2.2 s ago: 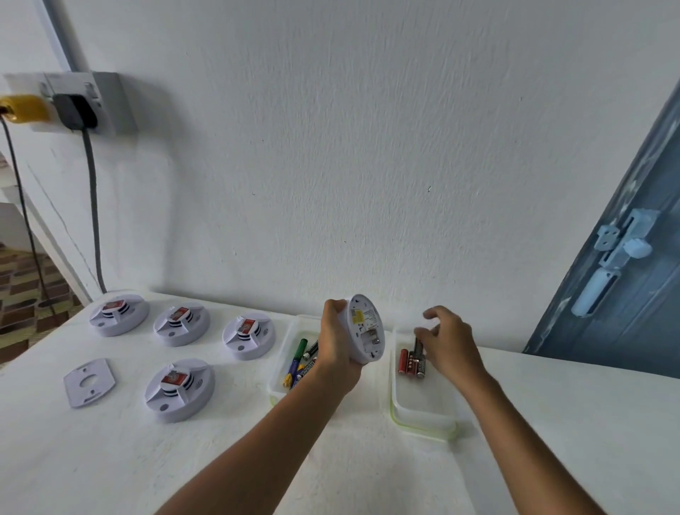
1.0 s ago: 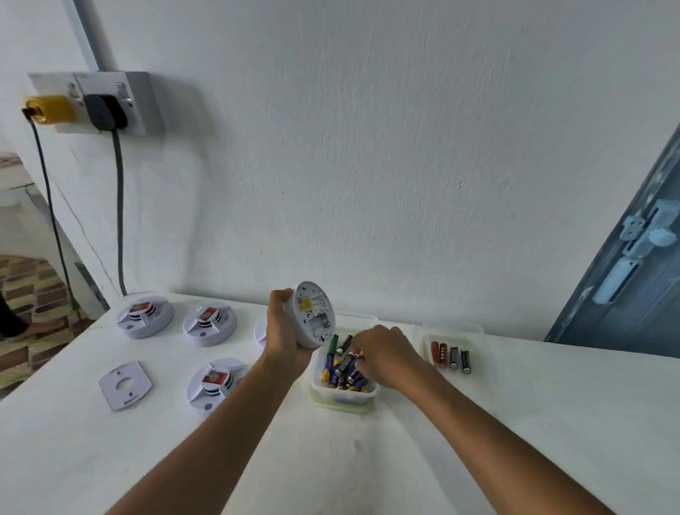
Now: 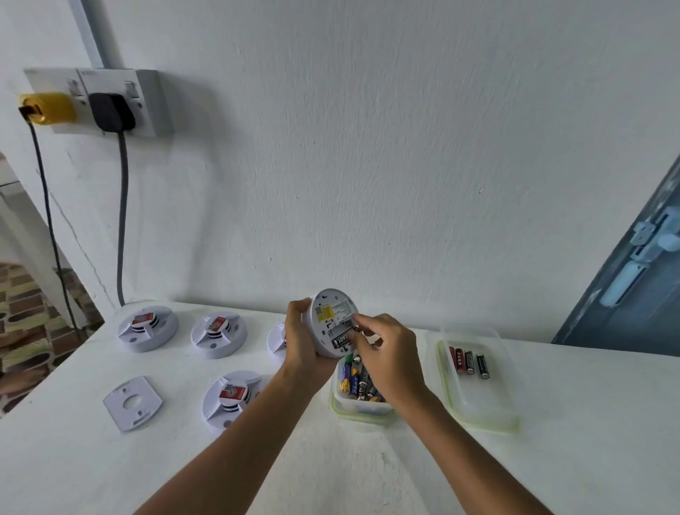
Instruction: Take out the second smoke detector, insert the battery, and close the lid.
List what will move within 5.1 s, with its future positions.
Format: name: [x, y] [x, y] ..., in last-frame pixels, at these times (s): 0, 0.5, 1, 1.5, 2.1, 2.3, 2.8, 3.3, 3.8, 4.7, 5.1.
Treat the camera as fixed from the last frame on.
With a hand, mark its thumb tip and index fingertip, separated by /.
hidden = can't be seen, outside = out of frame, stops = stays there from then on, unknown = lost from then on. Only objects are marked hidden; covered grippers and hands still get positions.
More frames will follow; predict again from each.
white round smoke detector: [331, 323] [332, 325] [318, 328] [315, 335] [320, 330] [320, 328] [324, 335] [318, 339] [221, 354] [15, 461] [14, 461]
white smoke detector lid: [133, 404] [133, 404] [133, 404] [133, 404] [133, 404] [133, 404] [133, 404] [133, 404] [133, 404] [120, 404] [90, 406]
black Eveready battery: [345, 336] [346, 338] [328, 345] [324, 351] [329, 347] [330, 345] [328, 355] [317, 361] [230, 372] [39, 470] [37, 469]
black Eveready battery: hidden hidden hidden [337, 341] [328, 336] [328, 334] [323, 345] [320, 348] [226, 361] [30, 463] [30, 461]
left hand: [314, 302]/[341, 302] [313, 306]/[342, 310] [300, 307]/[322, 304] [296, 313]/[322, 312] [300, 309]/[326, 310] [299, 307]/[326, 306] [303, 310]/[342, 314] [296, 312]/[337, 319] [201, 329]/[243, 327] outside/[60, 417] outside/[56, 414]
right hand: [353, 332]/[356, 310] [348, 365]/[334, 326] [367, 377]/[359, 363] [340, 342]/[345, 337] [322, 340]/[334, 314] [319, 340]/[352, 305] [321, 338]/[323, 317] [323, 360]/[320, 322] [259, 333]/[261, 319] [120, 421]/[131, 408] [68, 433]/[96, 378]

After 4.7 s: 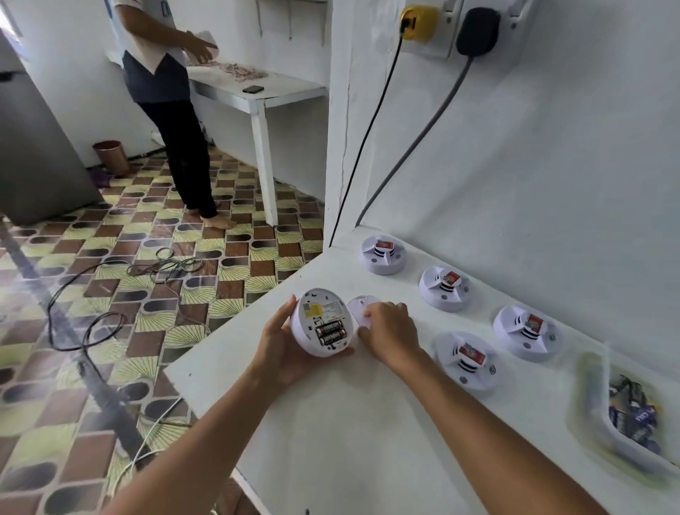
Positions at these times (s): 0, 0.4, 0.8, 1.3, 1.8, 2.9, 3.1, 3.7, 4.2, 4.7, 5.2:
white round smoke detector: [322, 322] [323, 322] [321, 322] [325, 324] [327, 327] [370, 342] [370, 349] stops
white smoke detector lid: [362, 310] [352, 303] [330, 315] [332, 321] [333, 325] hidden hidden hidden hidden hidden hidden
left hand: [311, 298]/[339, 302] [312, 296]/[342, 299] [313, 296]/[345, 301] [319, 302]/[345, 301] [324, 307]/[347, 306] [359, 297]/[354, 284] [342, 315]/[337, 302] [345, 348]/[348, 331] stops
right hand: [365, 325]/[370, 317] [345, 317]/[360, 282] [325, 337]/[330, 298] [314, 323]/[330, 311] [315, 319]/[341, 312] [400, 313]/[376, 323] [387, 331]/[373, 315] [371, 380]/[383, 323] [371, 379]/[382, 323] [381, 366]/[384, 324] [373, 381]/[382, 326]

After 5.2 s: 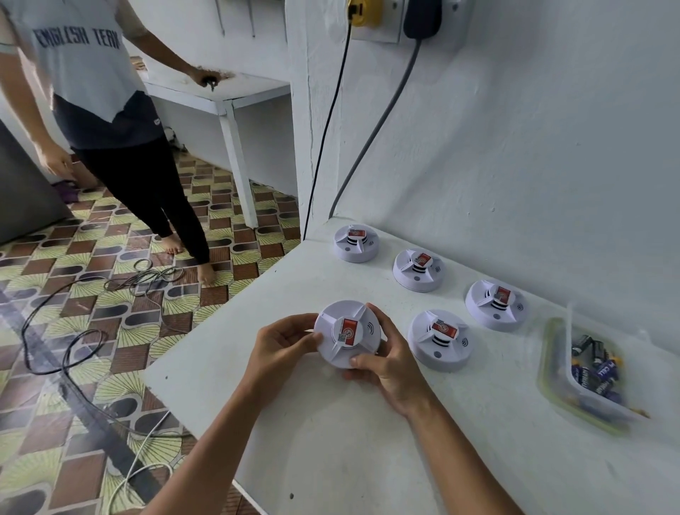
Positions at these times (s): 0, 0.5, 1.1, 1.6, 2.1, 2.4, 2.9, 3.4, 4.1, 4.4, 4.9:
right hand: [350, 363]/[356, 310] [349, 361]/[354, 310] [350, 344]/[354, 308] [385, 315]/[359, 306] [386, 316]/[361, 307] [387, 317]/[361, 308] [384, 317]/[358, 310] [382, 316]/[356, 309] [380, 318]/[357, 309] [378, 317]/[358, 309] [372, 316]/[355, 310]

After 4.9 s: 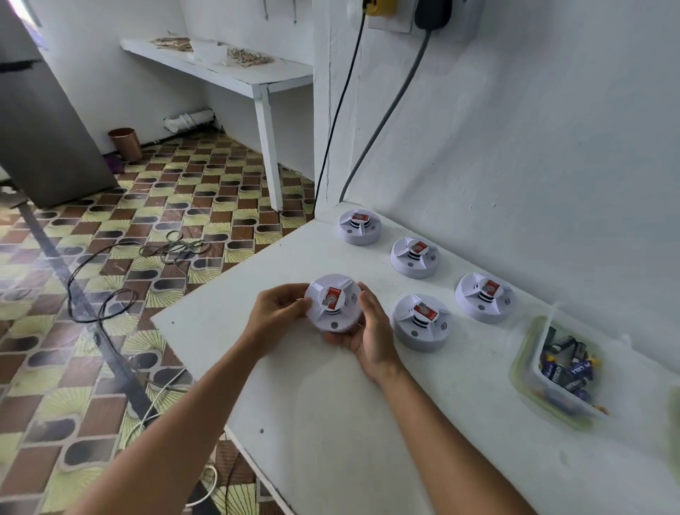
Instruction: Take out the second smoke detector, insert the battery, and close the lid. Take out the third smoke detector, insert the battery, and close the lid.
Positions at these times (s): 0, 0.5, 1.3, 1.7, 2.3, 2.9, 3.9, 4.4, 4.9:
white round smoke detector: [334, 303] [338, 302] [352, 280] stops
white round smoke detector: [359, 226] [359, 226] [359, 226] [359, 226] [366, 228] [366, 209] [339, 200] [325, 206] [543, 274]
white smoke detector lid: hidden hidden hidden hidden hidden [378, 216] [391, 219] [360, 245] [352, 240]
blue and yellow AA battery: hidden hidden hidden hidden hidden hidden [337, 208] [327, 214] [569, 296]
blue and yellow AA battery: hidden hidden hidden hidden hidden hidden [342, 206] [329, 211] [556, 284]
left hand: [310, 302]/[314, 292] [344, 323]/[327, 276] [350, 299]/[361, 263] [353, 299]/[359, 259] [372, 242]/[373, 213] [359, 185]/[386, 201] [332, 176]/[352, 190] [315, 182]/[337, 197] [540, 246]/[574, 268]
right hand: [356, 290]/[345, 285] [368, 290]/[343, 284] [390, 327]/[421, 289] [391, 327]/[418, 289] [373, 247]/[389, 231] [354, 217]/[387, 196] [382, 208]/[394, 206] [375, 227]/[374, 220] [578, 307]/[573, 307]

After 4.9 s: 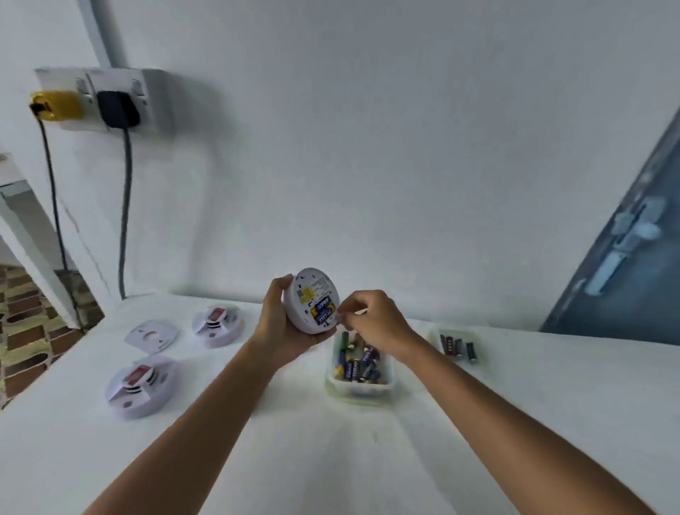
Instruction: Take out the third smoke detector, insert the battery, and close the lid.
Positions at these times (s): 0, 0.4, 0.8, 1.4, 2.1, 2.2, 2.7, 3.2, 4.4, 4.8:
white round smoke detector: [311, 301] [476, 320] [490, 319] [464, 314] [440, 324] [440, 324] [451, 323] [454, 325] hidden [388, 317]
blue and yellow AA battery: [325, 313] [491, 336] [496, 335] [471, 325] [458, 368] [459, 368] [463, 374] stops
blue and yellow AA battery: [321, 305] [489, 325] [498, 324] [474, 326] [448, 329] [449, 329] [462, 329] [468, 333] [472, 377] [469, 379]
left hand: [297, 281]/[328, 287] [454, 299]/[483, 308] [463, 299]/[495, 307] [456, 299]/[453, 298] [432, 302]/[431, 309] [428, 303]/[436, 311] [435, 304]/[463, 315] [438, 304]/[462, 317] unknown
right hand: [342, 316]/[338, 317] [487, 337]/[484, 333] [489, 332]/[492, 329] [472, 321]/[478, 316] [466, 358]/[457, 355] [467, 352]/[456, 349] [454, 334]/[448, 312] [459, 339]/[453, 317] [471, 350]/[470, 351] [452, 331]/[441, 326]

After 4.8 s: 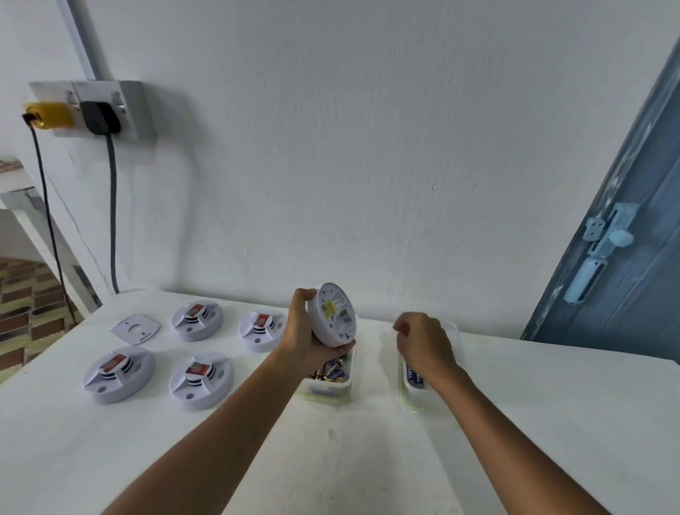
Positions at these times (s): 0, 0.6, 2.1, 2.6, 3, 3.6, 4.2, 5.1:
white round smoke detector: [331, 314] [277, 313] [268, 307] [258, 314] [262, 314] [271, 310] [260, 306] [234, 311]
blue and yellow AA battery: hidden hidden [279, 321] [269, 326] [273, 326] [285, 319] [260, 326] [235, 331]
blue and yellow AA battery: hidden hidden hidden [305, 346] [276, 311] [283, 312] [257, 316] [234, 320]
left hand: [319, 294]/[345, 301] [264, 293]/[291, 297] [253, 288]/[284, 291] [244, 294]/[272, 298] [245, 294]/[277, 300] [254, 290]/[288, 297] [245, 281]/[278, 294] [218, 285]/[254, 302]
right hand: [405, 331]/[396, 327] [336, 347]/[334, 339] [316, 351]/[312, 348] [314, 348]/[319, 360] [288, 314]/[285, 310] [250, 325]/[287, 294] [258, 313]/[266, 287] [240, 319]/[240, 291]

